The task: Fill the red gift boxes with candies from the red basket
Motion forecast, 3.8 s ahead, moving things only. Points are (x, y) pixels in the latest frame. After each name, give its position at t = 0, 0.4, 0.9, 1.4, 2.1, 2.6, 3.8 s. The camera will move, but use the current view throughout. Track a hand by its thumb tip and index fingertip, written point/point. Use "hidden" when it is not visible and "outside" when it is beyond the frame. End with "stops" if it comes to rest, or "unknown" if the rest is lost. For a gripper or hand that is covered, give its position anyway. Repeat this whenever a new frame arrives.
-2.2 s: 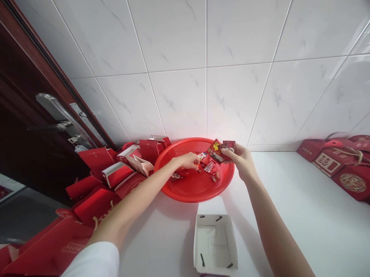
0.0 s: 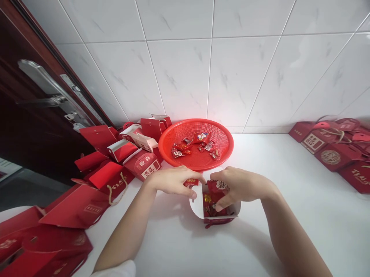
bunch of wrapped candies: (216, 196) (216, 203) stops
red candy with gold lettering: (191, 182) (191, 183) (198, 169) (206, 171) hidden hidden hidden
left hand: (195, 198)/(205, 187) (195, 199)/(205, 188) (205, 190)/(213, 155) (218, 189)/(214, 142) (207, 189)/(210, 184) (205, 195)/(209, 199) (205, 185)/(212, 184)
right hand: (216, 206)/(219, 194) (220, 197)/(217, 206) (211, 185)/(212, 182) (213, 168)/(216, 172) (226, 178)/(222, 177) (235, 189)/(234, 193) (242, 182)/(241, 185)

